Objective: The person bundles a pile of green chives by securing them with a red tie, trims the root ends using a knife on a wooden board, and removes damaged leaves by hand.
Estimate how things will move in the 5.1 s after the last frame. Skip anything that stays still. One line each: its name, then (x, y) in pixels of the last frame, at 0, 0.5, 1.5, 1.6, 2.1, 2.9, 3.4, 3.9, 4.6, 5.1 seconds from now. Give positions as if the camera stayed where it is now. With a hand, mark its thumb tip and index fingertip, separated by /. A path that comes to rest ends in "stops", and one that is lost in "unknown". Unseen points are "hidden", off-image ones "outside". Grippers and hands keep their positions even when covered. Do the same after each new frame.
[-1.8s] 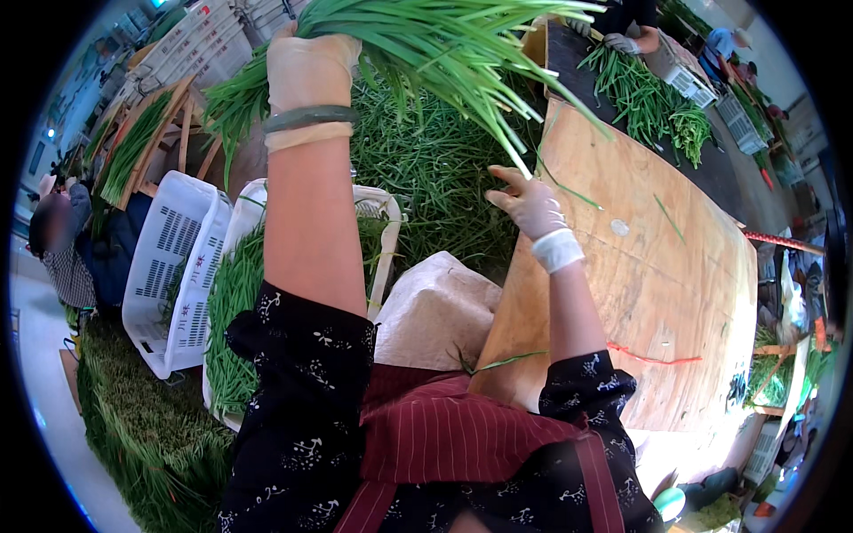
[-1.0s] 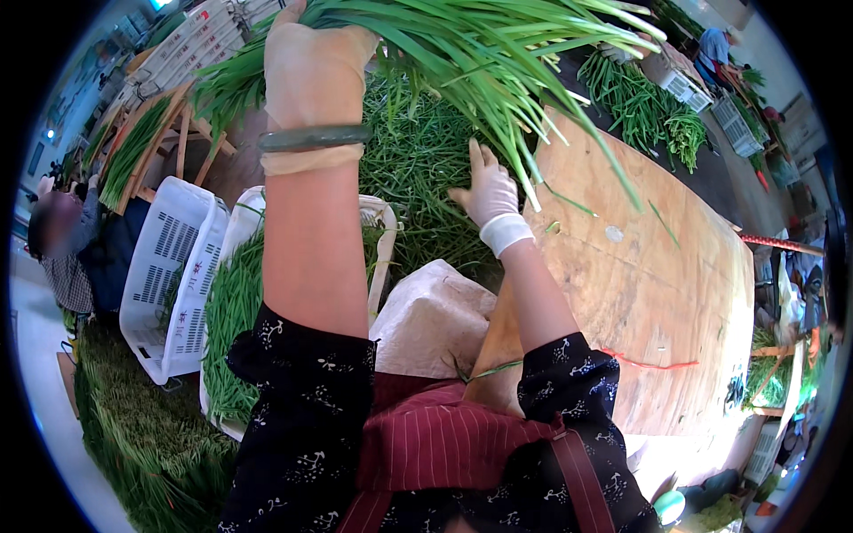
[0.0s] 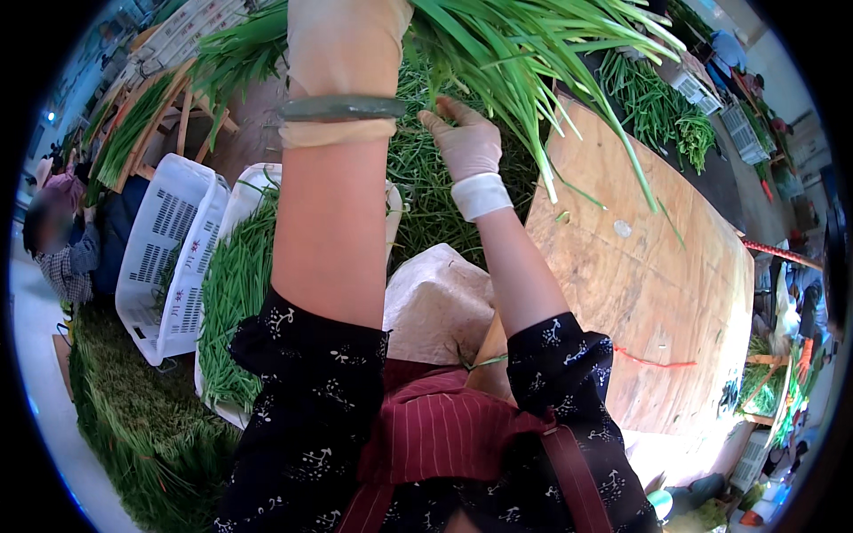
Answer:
bunch of green chives: (446, 24) (438, 32) (417, 40) (416, 39) (399, 35) (388, 59) (336, 73) (378, 53) (542, 191) (556, 193)
left hand: outside outside (369, 10)/outside (366, 10)/(331, 1) (356, 28)/(286, 15) (298, 44)/(295, 41) (236, 46)/(249, 40) (270, 16)/(287, 8) (500, 139)/(509, 139) (536, 137)/(544, 134)
right hand: (435, 116)/(456, 103) (458, 146)/(477, 123) (494, 144)/(486, 144) (491, 147)/(484, 147) (526, 163)/(528, 149) (537, 129)/(534, 117) (570, 178)/(601, 183) (665, 207)/(676, 220) (630, 342)/(629, 326) (601, 171)/(607, 158)

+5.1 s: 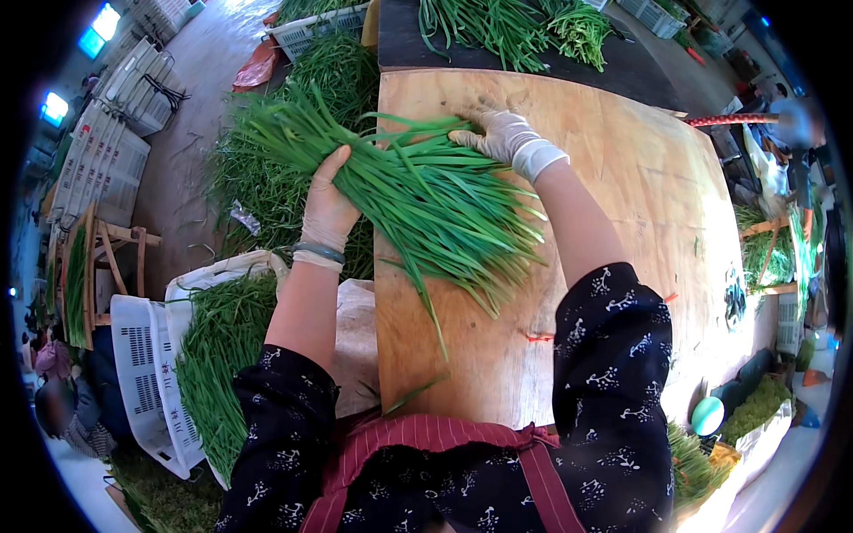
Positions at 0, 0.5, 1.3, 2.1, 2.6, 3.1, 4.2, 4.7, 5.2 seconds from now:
bunch of green chives: (407, 191) (467, 162) (457, 196) (443, 197) (460, 195) (451, 192) (457, 191) (446, 177) (460, 191)
left hand: (344, 149)/(356, 138) (431, 87)/(410, 80) (430, 241)/(416, 201) (419, 260)/(368, 218) (435, 258)/(366, 213) (440, 259)/(369, 222) (447, 247)/(372, 209) (451, 252)/(376, 208) (445, 252)/(368, 204)
right hand: (453, 134)/(462, 112) (533, 218)/(555, 186) (529, 214)/(553, 188) (506, 185)/(502, 176) (583, 191)/(577, 182) outside (444, 296)/(449, 286) (456, 272)/(435, 244) (564, 220)/(571, 197)

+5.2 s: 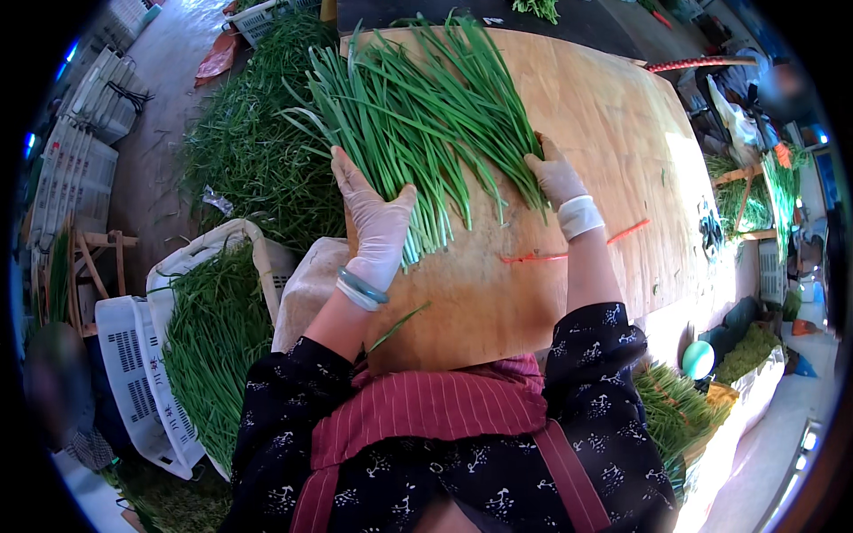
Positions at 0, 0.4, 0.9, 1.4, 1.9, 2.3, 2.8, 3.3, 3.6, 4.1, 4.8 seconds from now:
bunch of green chives: (420, 131) (412, 139) (388, 144) (408, 148) (413, 143) (416, 144) (410, 143) (421, 143) (420, 143) (417, 140) (413, 136)
left hand: (410, 186)/(333, 147) (393, 170)/(325, 155) (393, 160)/(369, 131) (414, 176)/(338, 138) (431, 182)/(360, 125) (439, 186)/(371, 122) (422, 189)/(364, 126) stops
right hand: (524, 151)/(530, 133) (472, 141)/(500, 129) (420, 165)/(420, 141) (462, 226)/(465, 214) (464, 222)/(472, 218) (461, 233)/(473, 238) (487, 187)/(492, 185) (462, 214)/(475, 204) (445, 208)/(456, 204) outside (465, 177)/(475, 175)

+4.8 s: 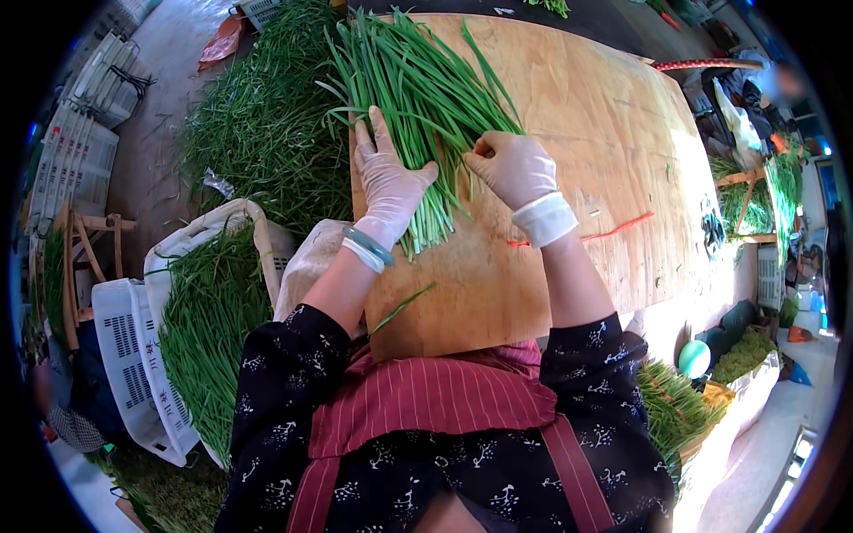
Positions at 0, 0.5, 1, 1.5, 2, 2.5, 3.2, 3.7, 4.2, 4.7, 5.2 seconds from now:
bunch of green chives: (424, 117) (431, 121) (394, 126) (419, 133) (441, 49) (386, 70) (404, 97) (553, 120) (584, 162) (590, 167) (586, 171)
left hand: (430, 166)/(367, 108) (429, 155)/(349, 107) (394, 136)/(401, 128) (441, 141)/(430, 121) (459, 153)/(432, 98) (429, 97)/(413, 86) (438, 126)/(445, 117) (546, 70)/(555, 74) (560, 265)/(571, 219) (587, 288)/(616, 249) (607, 308)/(630, 269)
right hand: (475, 160)/(484, 159) (523, 111)/(537, 112) (391, 203)/(421, 158) (410, 216)/(447, 148) (416, 146)/(431, 106) (406, 160)/(440, 111) (462, 182)/(471, 124) (593, 237)/(627, 181) (594, 282)/(637, 234) (585, 286)/(640, 239) (633, 227)/(631, 199)

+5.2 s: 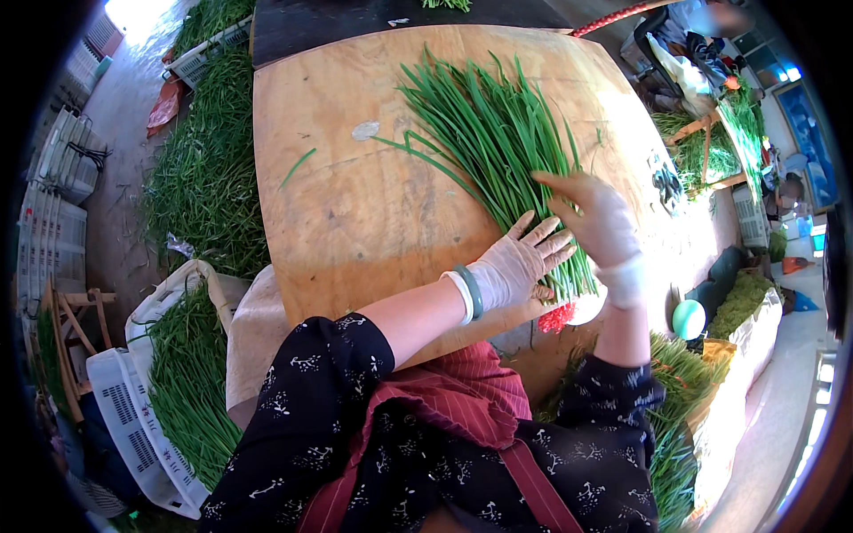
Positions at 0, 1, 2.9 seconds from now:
bunch of green chives: (500, 160) (505, 143) (522, 180)
left hand: (552, 297)/(571, 250) (539, 287)/(551, 259) (493, 228)/(488, 212)
right hand: (553, 205)/(545, 176) (482, 155)/(487, 159) (602, 222)/(605, 211)

